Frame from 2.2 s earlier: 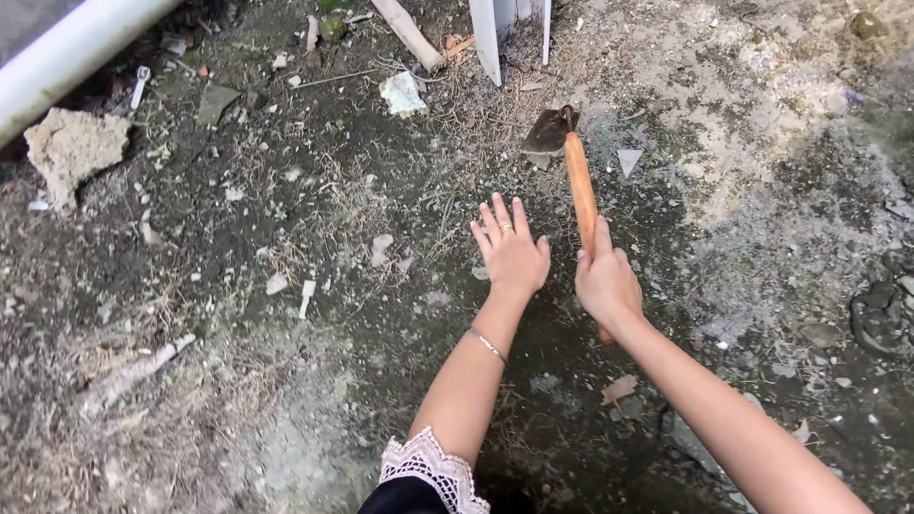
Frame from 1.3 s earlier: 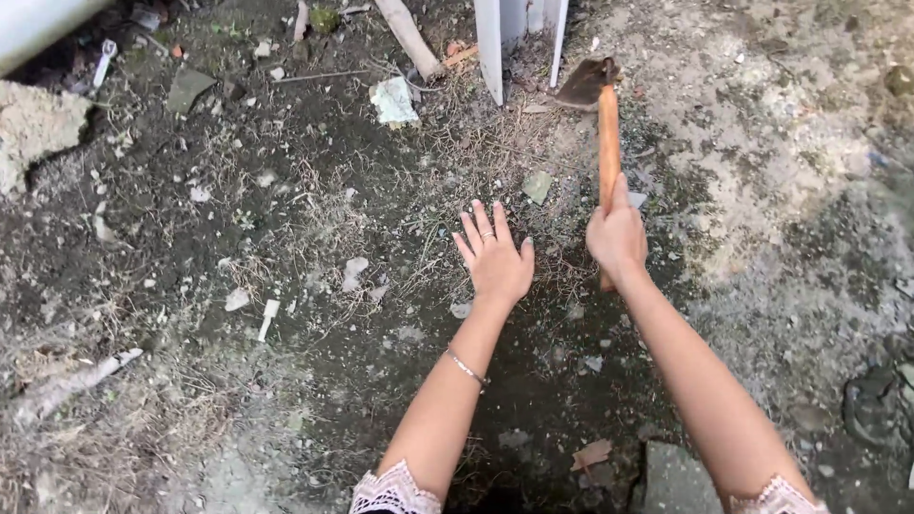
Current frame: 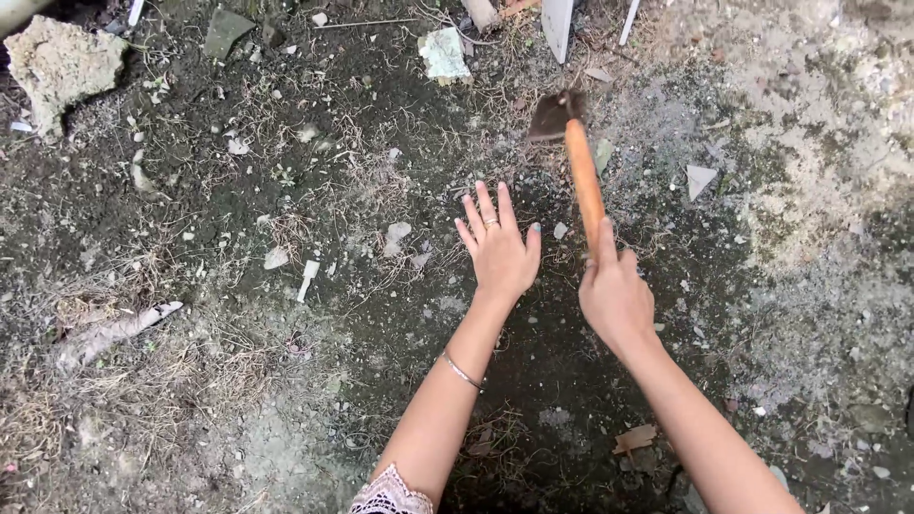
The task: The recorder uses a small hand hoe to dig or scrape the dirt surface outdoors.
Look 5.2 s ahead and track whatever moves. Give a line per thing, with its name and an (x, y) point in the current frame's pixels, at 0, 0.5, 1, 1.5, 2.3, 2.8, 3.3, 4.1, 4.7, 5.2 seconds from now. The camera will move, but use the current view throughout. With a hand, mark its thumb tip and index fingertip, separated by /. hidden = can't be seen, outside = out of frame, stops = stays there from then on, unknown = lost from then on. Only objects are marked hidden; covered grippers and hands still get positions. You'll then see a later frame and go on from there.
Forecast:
small hand hoe with wooden handle: (584, 174) (585, 208) (572, 170) (561, 148) (545, 146) (565, 191) (558, 181) (548, 170) (534, 204) (536, 194)
left hand: (535, 226)/(495, 185) (529, 238)/(494, 195) (521, 243)/(488, 201) (513, 246)/(478, 206) (512, 253)/(476, 216) (509, 252)/(471, 216) (490, 257)/(451, 222) (491, 257)/(453, 220) (491, 257)/(453, 221) (499, 260)/(463, 222)
right hand: (590, 265)/(609, 218) (605, 293)/(615, 245) (589, 245)/(603, 204) (580, 227)/(592, 187) (569, 225)/(579, 184) (603, 278)/(610, 231) (607, 276)/(608, 228) (588, 259)/(594, 213) (583, 265)/(583, 222) (581, 271)/(581, 227)

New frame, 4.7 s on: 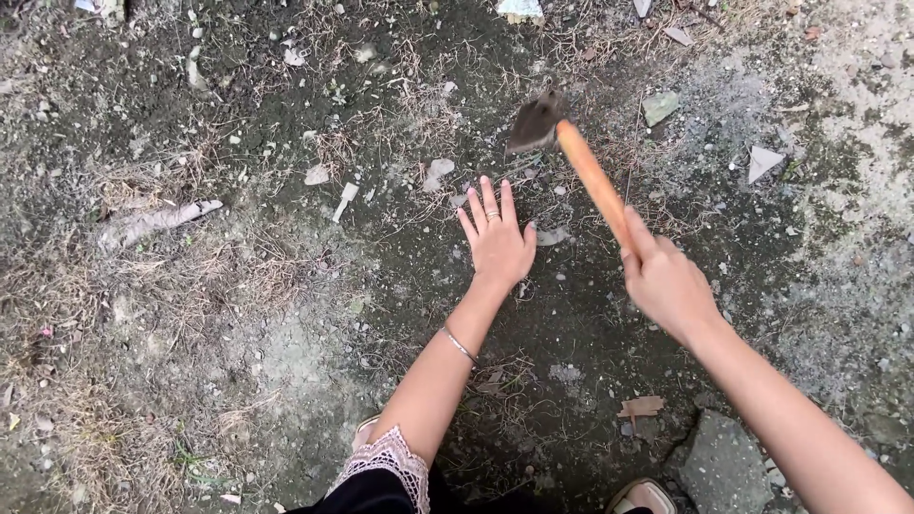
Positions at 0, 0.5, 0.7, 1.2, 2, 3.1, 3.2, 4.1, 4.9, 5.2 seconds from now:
small hand hoe with wooden handle: (591, 174) (596, 164) (591, 188) (641, 171) (680, 204) (880, 242) (838, 239) (873, 252) (796, 255) (792, 213)
left hand: (532, 224)/(499, 181) (539, 229)/(510, 184) (533, 227)/(503, 183) (564, 234)/(537, 188) (580, 240)/(559, 191) (641, 267)/(627, 213) (640, 267)/(626, 215) (655, 274)/(642, 217) (668, 264)/(652, 206) (643, 247)/(625, 192)
right hand: (631, 245)/(639, 201) (627, 251)/(635, 206) (629, 276)/(634, 228) (652, 260)/(670, 219) (660, 300)/(694, 263) (817, 312)/(869, 290) (799, 304)/(841, 280) (789, 325)/(843, 305) (741, 325)/(786, 304) (745, 282)/(797, 259)

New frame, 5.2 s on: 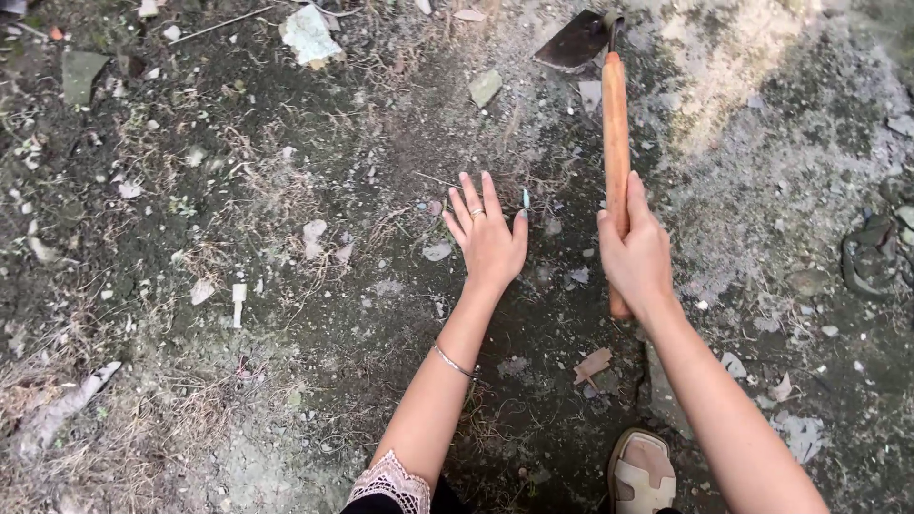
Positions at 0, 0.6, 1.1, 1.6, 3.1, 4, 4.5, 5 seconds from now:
small hand hoe with wooden handle: (615, 131) (466, 74) (526, 25) outside outside outside outside (480, 3)
left hand: (521, 215)/(481, 173) (459, 161)/(408, 118) (486, 126)/(435, 83) (509, 86)/(455, 57) (495, 105)/(443, 83) (491, 112)/(439, 92) (495, 99)/(440, 77) (494, 106)/(438, 86)
right hand: (608, 210)/(642, 169) (467, 162)/(497, 101) (537, 115)/(559, 49) (571, 34)/outside (530, 80)/(537, 22) (492, 56)/(495, 4) (524, 89)/(529, 37) (505, 94)/(514, 43)

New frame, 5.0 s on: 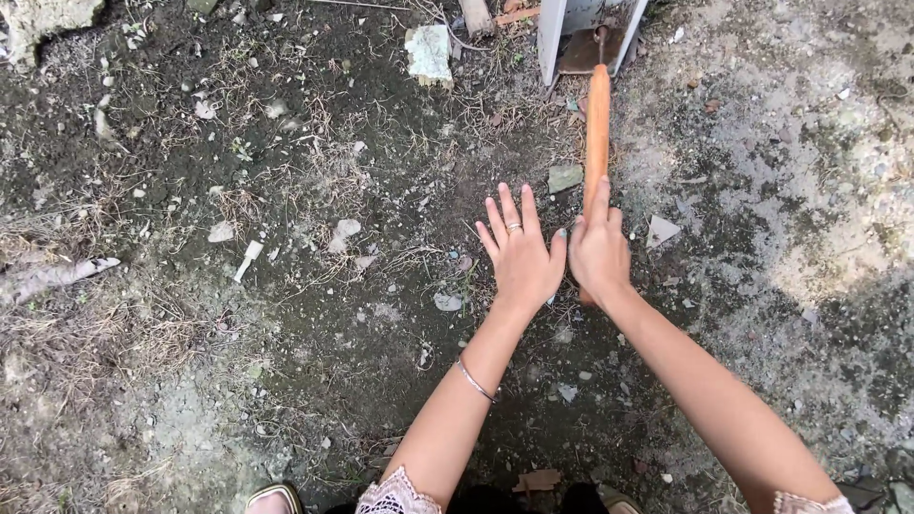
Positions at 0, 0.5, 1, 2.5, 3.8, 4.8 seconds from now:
small hand hoe with wooden handle: (597, 128) (587, 108) (590, 135) (581, 265) (545, 193) (539, 109)
left hand: (562, 233)/(519, 187) (549, 233)/(508, 189) (538, 236)/(496, 190) (501, 279)/(476, 223) (468, 254)/(434, 209) (457, 229)/(415, 190)
right hand: (578, 220)/(611, 178) (568, 194)/(603, 153) (582, 227)/(611, 182) (550, 346)/(590, 310) (529, 276)/(559, 239) (546, 183)/(565, 138)

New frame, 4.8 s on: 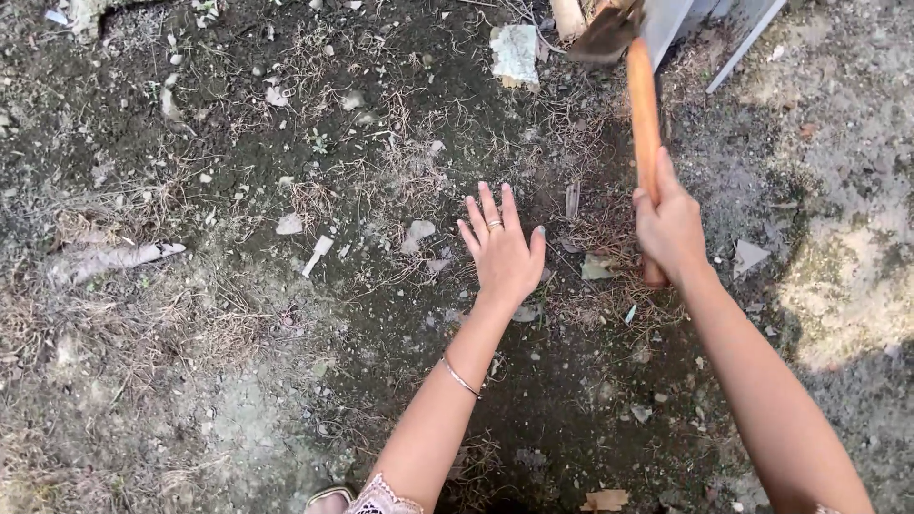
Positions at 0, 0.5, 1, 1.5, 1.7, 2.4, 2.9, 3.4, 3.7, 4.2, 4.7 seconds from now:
small hand hoe with wooden handle: (644, 111) (627, 97) (621, 100) (609, 104) (611, 99) (627, 98) (614, 96) (617, 116) (610, 195) (643, 165) (615, 205)
left hand: (540, 231)/(499, 186) (545, 211)/(503, 165) (554, 200)/(513, 151) (556, 161)/(517, 107) (554, 153)/(517, 101) (557, 147)/(520, 93) (553, 157)/(516, 105) (535, 198)/(500, 149) (533, 216)/(500, 165) (536, 233)/(505, 182) (533, 244)/(501, 193)
right hand: (642, 190)/(668, 144) (617, 184)/(649, 138) (613, 183)/(643, 138) (606, 191)/(630, 143) (604, 188)/(632, 143) (621, 181)/(648, 135) (619, 178)/(642, 130) (615, 194)/(641, 148) (616, 281)/(634, 235) (633, 248)/(661, 208) (615, 297)/(640, 251)

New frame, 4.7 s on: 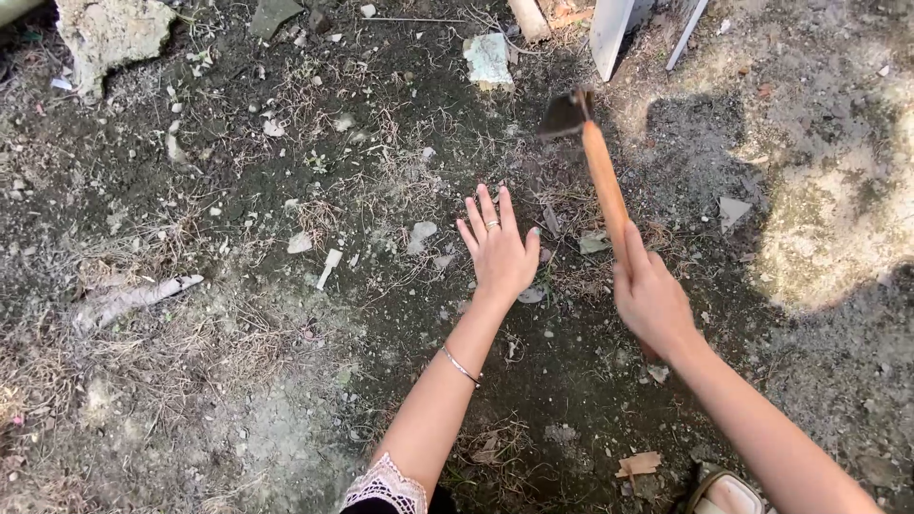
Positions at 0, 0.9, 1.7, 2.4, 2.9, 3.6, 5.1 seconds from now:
small hand hoe with wooden handle: (604, 183) (590, 160) (620, 247) (610, 268) (622, 259) (632, 236) (466, 263)
left hand: (534, 231)/(497, 189) (527, 244)/(492, 201) (517, 240)/(480, 202) (558, 261)/(530, 215) (575, 259)/(568, 201) (582, 275)/(562, 218) (461, 312)/(413, 276)
right hand: (618, 267)/(634, 221) (600, 237)/(615, 195) (663, 329)/(660, 276) (625, 360)/(641, 311) (596, 342)/(631, 304) (608, 311)/(644, 272) (501, 335)/(501, 284)

